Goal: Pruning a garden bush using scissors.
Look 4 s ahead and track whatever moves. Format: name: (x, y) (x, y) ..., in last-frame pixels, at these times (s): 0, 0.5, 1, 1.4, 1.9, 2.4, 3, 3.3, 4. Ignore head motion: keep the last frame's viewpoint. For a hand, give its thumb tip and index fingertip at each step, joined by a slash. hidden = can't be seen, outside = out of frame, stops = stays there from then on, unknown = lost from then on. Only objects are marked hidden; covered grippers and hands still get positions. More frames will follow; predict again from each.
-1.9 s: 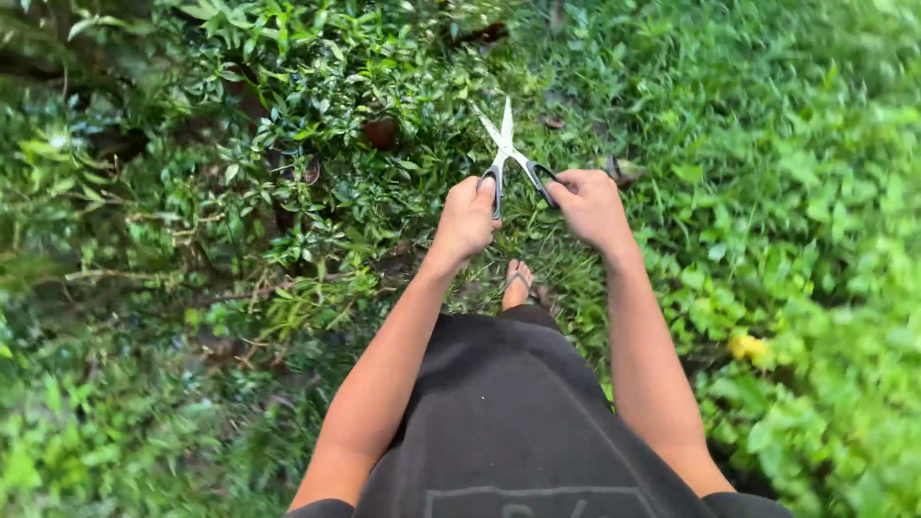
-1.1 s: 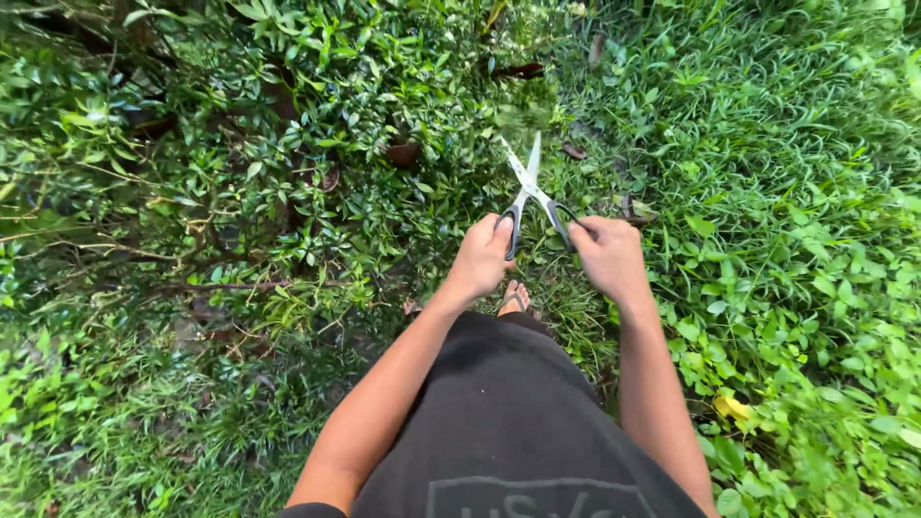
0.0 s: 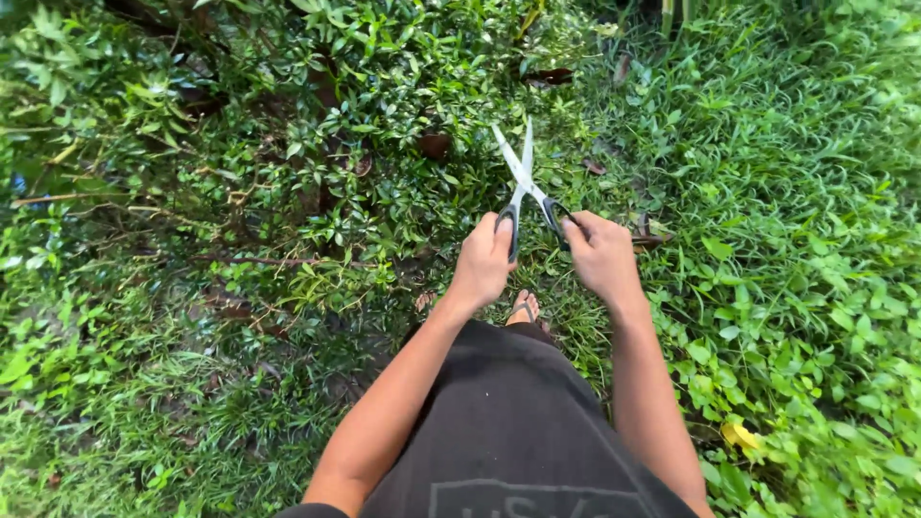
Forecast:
black-handled scissors: (525, 187) (484, 172) (479, 175) (484, 173) (481, 143) (476, 197) (452, 190) (460, 190) (627, 237)
dead brown leaf: (433, 144) (433, 144) (433, 144) (433, 144) (433, 144) (433, 144) (433, 144) (436, 134) (666, 215)
left hand: (505, 220)/(505, 240) (465, 203)/(466, 224) (469, 196)/(476, 214) (463, 205)/(465, 227) (472, 166)/(474, 185) (457, 233)/(458, 252) (440, 226)/(446, 249) (453, 225)/(463, 244) (602, 245)/(588, 252)
right hand: (569, 221)/(572, 222) (530, 198)/(536, 197) (503, 210)/(513, 223) (531, 206)/(535, 210) (501, 190)/(514, 201) (528, 221)/(532, 221) (495, 231)/(502, 230) (494, 232)/(505, 245) (615, 280)/(601, 296)

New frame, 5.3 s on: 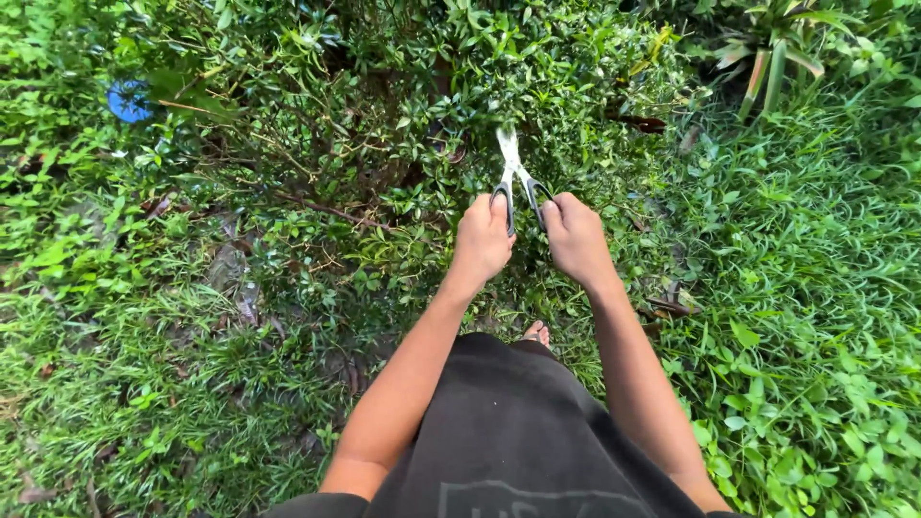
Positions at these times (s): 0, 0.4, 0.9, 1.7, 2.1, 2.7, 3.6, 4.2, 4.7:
black-handled scissors: (514, 171) (517, 180) (521, 155) (516, 162) (511, 131) (513, 131) (501, 93) (524, 112) (524, 82)
left hand: (502, 198)/(505, 221) (500, 210)/(503, 225) (499, 180)/(506, 204) (497, 189)/(502, 211) (489, 150)/(490, 178) (487, 156)/(489, 181) (486, 107)/(486, 132) (488, 118)/(480, 150) (510, 108)/(505, 128)
right hand: (548, 203)/(552, 212) (533, 227)/(535, 237) (566, 187)/(570, 195) (543, 204)/(546, 211) (552, 165)/(556, 178) (548, 173)/(549, 180) (518, 133)/(524, 148) (558, 159)/(564, 176) (532, 131)/(535, 147)

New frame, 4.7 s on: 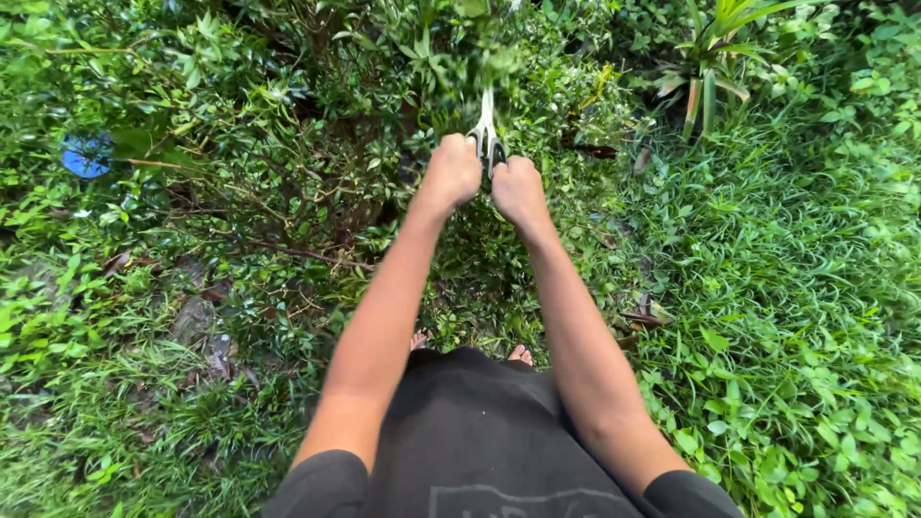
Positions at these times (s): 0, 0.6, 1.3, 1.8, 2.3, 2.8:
black-handled scissors: (486, 124) (502, 171) (515, 192) (528, 199) (537, 191) (528, 166)
left hand: (476, 148)/(472, 166) (470, 189)/(464, 211) (498, 217)/(496, 240) (503, 214)/(492, 238) (521, 211)/(520, 232) (508, 183)/(503, 208)
right hand: (498, 168)/(502, 182) (535, 214)/(539, 226) (528, 233)/(531, 247) (560, 238)/(561, 248) (555, 231)/(556, 245) (555, 204)/(553, 217)

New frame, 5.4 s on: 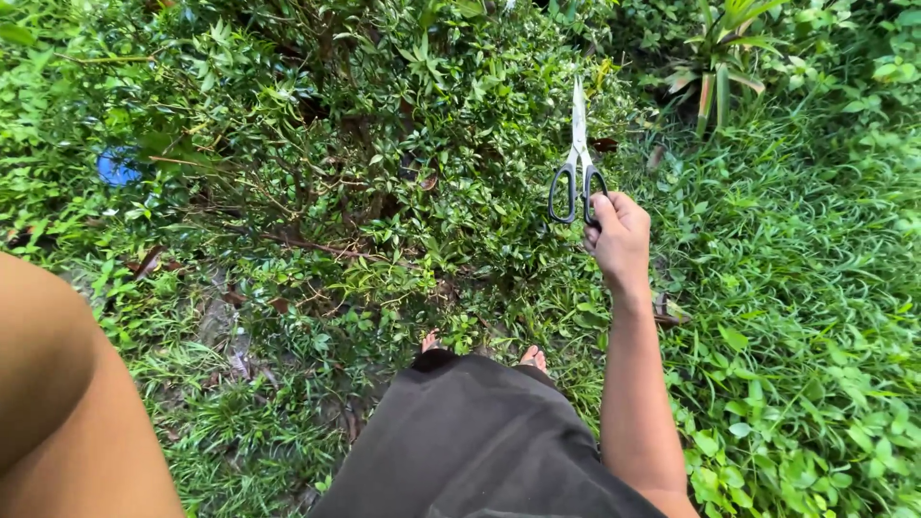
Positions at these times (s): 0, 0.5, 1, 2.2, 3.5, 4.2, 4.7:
black-handled scissors: (578, 152) (582, 153) (608, 195) (761, 230) outside outside outside
right hand: (598, 197)/(589, 208) (602, 196)/(593, 208) (634, 239)/(624, 246) (782, 276)/(766, 277) outside outside outside

